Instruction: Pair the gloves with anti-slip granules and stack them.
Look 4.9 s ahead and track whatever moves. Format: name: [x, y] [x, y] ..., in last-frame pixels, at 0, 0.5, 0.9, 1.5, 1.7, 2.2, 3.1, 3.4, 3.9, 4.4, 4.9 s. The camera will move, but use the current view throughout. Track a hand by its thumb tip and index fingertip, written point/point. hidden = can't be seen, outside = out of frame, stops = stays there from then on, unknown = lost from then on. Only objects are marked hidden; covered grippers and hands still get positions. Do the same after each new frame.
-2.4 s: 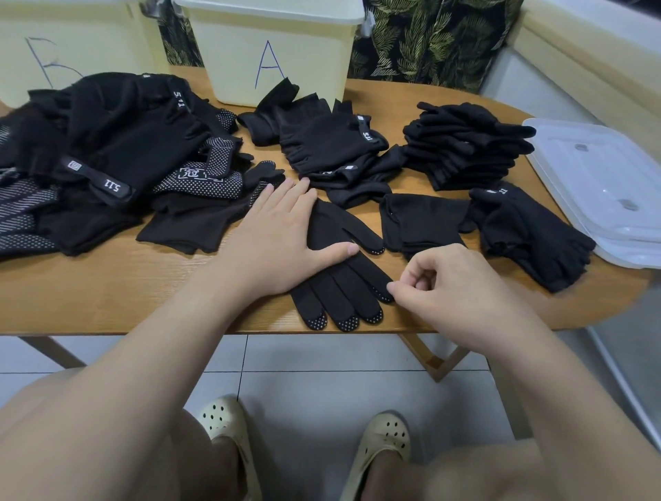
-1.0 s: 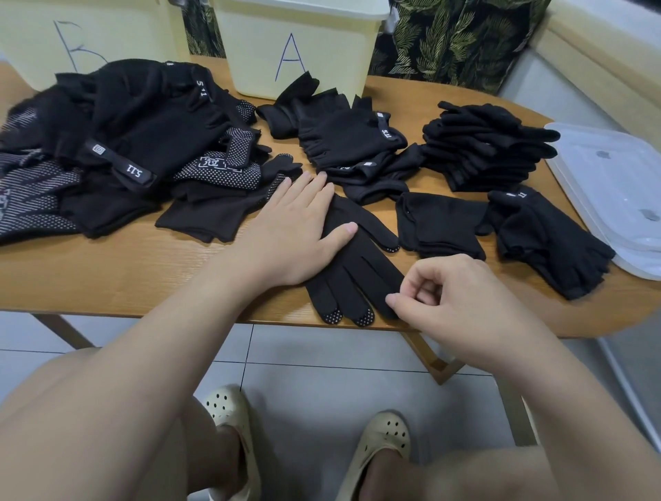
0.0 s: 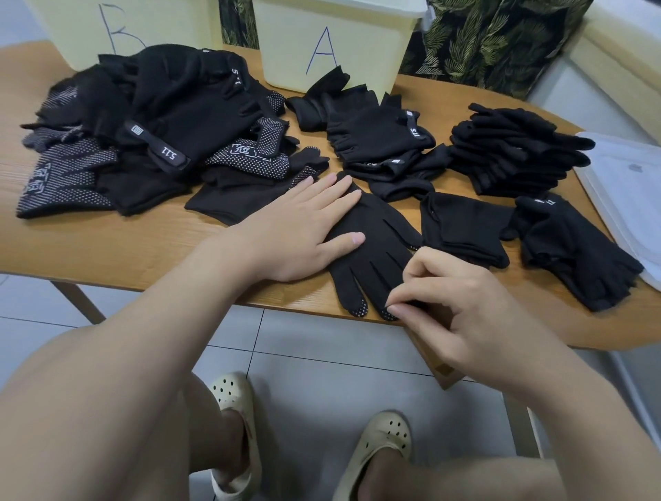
pair of black gloves with anti-slip dots: [372, 246] [375, 241] [372, 239] [363, 241] [354, 249] [344, 249] [333, 216] [334, 202] [330, 220] [360, 219] [359, 233]
left hand: [360, 233]/[358, 186] [364, 241]/[360, 185] [362, 232]/[360, 184] [366, 240]/[361, 187] [354, 224]/[348, 188] [338, 216]/[330, 170] [323, 171]/[329, 154] [322, 160]/[328, 145] [324, 196]/[331, 180] [336, 233]/[341, 218] [353, 270]/[346, 242]
right hand: [392, 303]/[388, 312] [357, 312]/[356, 294] [367, 298]/[371, 305] [372, 269]/[374, 236] [357, 275]/[366, 220] [341, 282]/[357, 214] [330, 268]/[343, 209] [324, 268]/[333, 214] [323, 268]/[329, 218] [320, 288]/[327, 235] [414, 247]/[401, 235]

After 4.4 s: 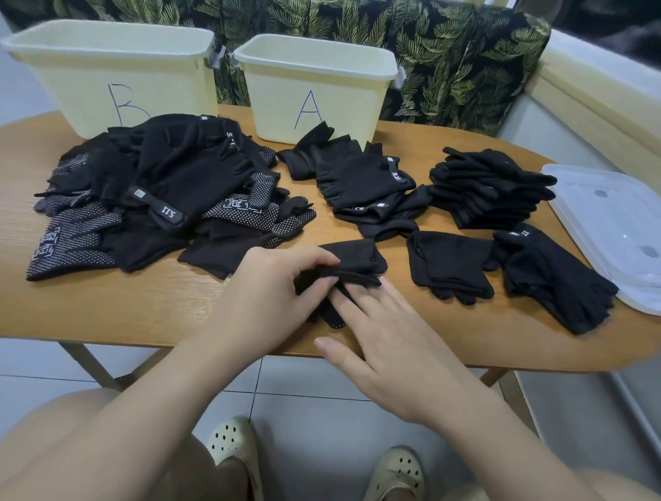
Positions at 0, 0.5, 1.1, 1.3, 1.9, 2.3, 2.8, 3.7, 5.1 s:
pair of black gloves with anti-slip dots: [351, 263] [350, 276] [338, 280] [340, 277] [343, 306] [369, 286] [451, 262] [450, 257] [436, 253]
left hand: [330, 278]/[334, 263] [348, 312]/[339, 284] [336, 303]/[334, 249] [332, 284]/[328, 258] [347, 282]/[333, 273] [386, 254]/[374, 244] [423, 236]/[415, 235] [427, 231]/[416, 232] [439, 258]/[434, 228]
right hand: [318, 333]/[322, 278] [402, 286]/[390, 275] [347, 290]/[342, 248] [349, 294]/[354, 247] [374, 286]/[369, 274] [401, 274]/[405, 265] [483, 240]/[480, 237] [491, 244]/[516, 213] [444, 265]/[452, 228]

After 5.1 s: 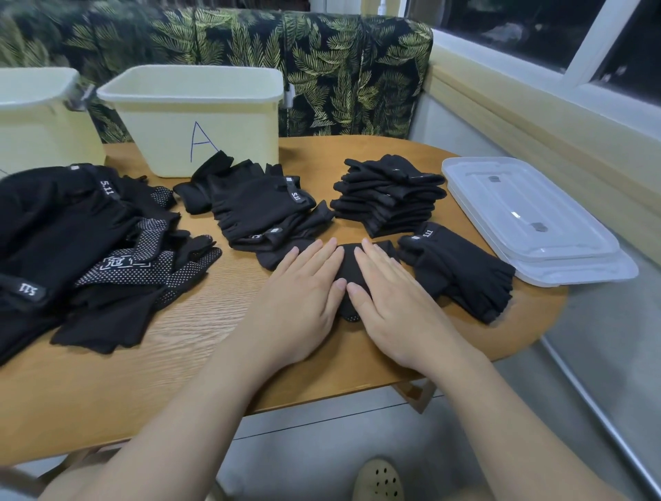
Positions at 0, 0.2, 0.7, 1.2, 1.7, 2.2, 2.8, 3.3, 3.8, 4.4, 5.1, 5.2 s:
black glove with white dots and logo: [126, 268] [126, 268] [126, 268] [141, 268] [134, 258] [160, 274] [162, 261] [192, 274] [179, 311] [210, 329] [216, 337] [226, 334]
left hand: [343, 279]/[342, 245] [342, 279]/[340, 245] [200, 291]/[209, 266] [113, 297]/[108, 267] [102, 263]/[108, 255] [131, 296]/[131, 268] [155, 267]/[159, 271] [194, 301]/[187, 299] [174, 284]/[191, 267] [191, 317]/[171, 330] [207, 331]/[220, 300] [217, 346]/[238, 306]
right hand: [353, 282]/[358, 242] [353, 279]/[362, 240] [272, 272]/[274, 243] [154, 299]/[161, 260] [130, 269]/[146, 234] [168, 240]/[156, 247] [200, 253]/[224, 294] [228, 257]/[209, 259] [207, 252]/[192, 242] [239, 250]/[233, 248] [244, 261]/[237, 243] [251, 266]/[242, 249]

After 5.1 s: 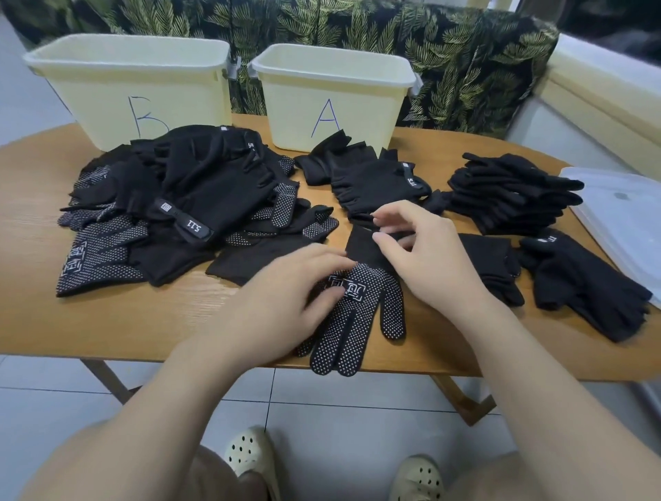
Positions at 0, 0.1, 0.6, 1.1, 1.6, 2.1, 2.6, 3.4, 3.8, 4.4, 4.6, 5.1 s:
black glove with white dots and logo: [357, 294] [365, 294] [360, 311] [351, 306] [343, 302] [371, 374] stops
black glove with dotted palm: [263, 255] [263, 255] [263, 255] [263, 255] [284, 245] [282, 235] [265, 218] [349, 277] [394, 276] [371, 290] [366, 292] [364, 289]
left hand: [344, 289]/[355, 264] [350, 304]/[366, 273] [352, 320]/[355, 301] [336, 294]/[337, 282] [278, 258]/[272, 245] [272, 231]/[267, 238] [252, 194]/[258, 193] [326, 243]/[321, 250] [366, 234]/[374, 243] [340, 262]/[325, 269] [335, 249]/[328, 265] [353, 246]/[344, 238]
right hand: [376, 233]/[372, 215] [383, 238]/[376, 222] [363, 288]/[365, 289] [358, 287]/[350, 260] [341, 280]/[335, 255] [310, 269]/[304, 247] [245, 263]/[254, 206] [379, 241]/[354, 222] [424, 221]/[402, 201] [379, 244]/[372, 250] [376, 247]/[370, 248] [381, 263]/[373, 246]

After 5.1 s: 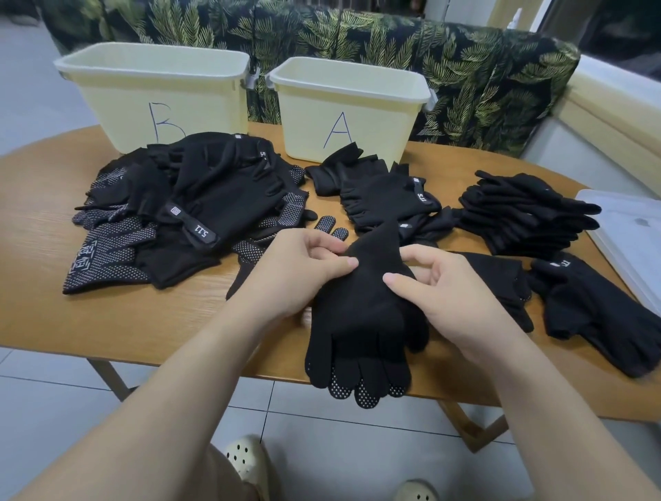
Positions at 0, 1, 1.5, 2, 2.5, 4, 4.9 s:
black glove with dotted palm: [364, 305] [363, 305] [364, 311] [371, 316] [372, 320] [371, 315] [371, 313]
left hand: [356, 259]/[348, 250] [339, 257]/[346, 253] [348, 260]/[353, 250] [371, 280]/[382, 253] [384, 292]/[393, 261] [373, 277]/[377, 247] [373, 278]/[377, 248]
right hand: [384, 279]/[377, 260] [397, 279]/[398, 286] [400, 290]/[406, 283] [421, 319]/[422, 306] [415, 314]/[403, 299] [414, 351]/[410, 351] [389, 374]/[382, 367]

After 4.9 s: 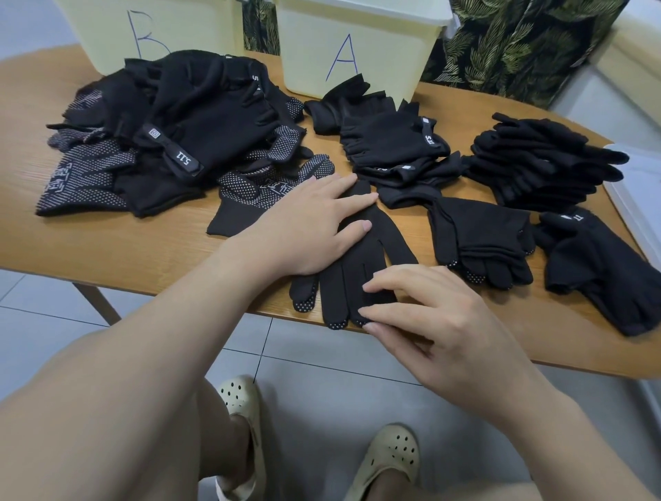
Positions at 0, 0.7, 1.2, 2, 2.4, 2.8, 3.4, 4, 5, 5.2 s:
black glove with white dots and logo: [335, 322] [335, 322] hidden hidden [329, 299] [329, 301] [333, 245] [351, 221] [378, 255] [377, 256]
black glove with dotted palm: [359, 253] [353, 230] [359, 249] [337, 248] [331, 248] [338, 235] [348, 209] [360, 200] [378, 236] [376, 234]
left hand: [367, 221]/[374, 192] [335, 207]/[354, 181] [348, 220]/[359, 181] [345, 189]/[334, 153] [350, 199]/[325, 184] [341, 196]/[327, 175] [329, 162]/[330, 156] [333, 194]/[353, 180] [350, 251]/[365, 237] [346, 257]/[364, 236]
right hand: [373, 315]/[367, 309] [320, 303]/[323, 253] [306, 384]/[300, 326] [339, 267]/[352, 209] [338, 276]/[336, 235] [343, 277]/[339, 227] [335, 290]/[332, 259] [326, 281]/[325, 229] [398, 270]/[389, 226] [400, 261]/[386, 245]

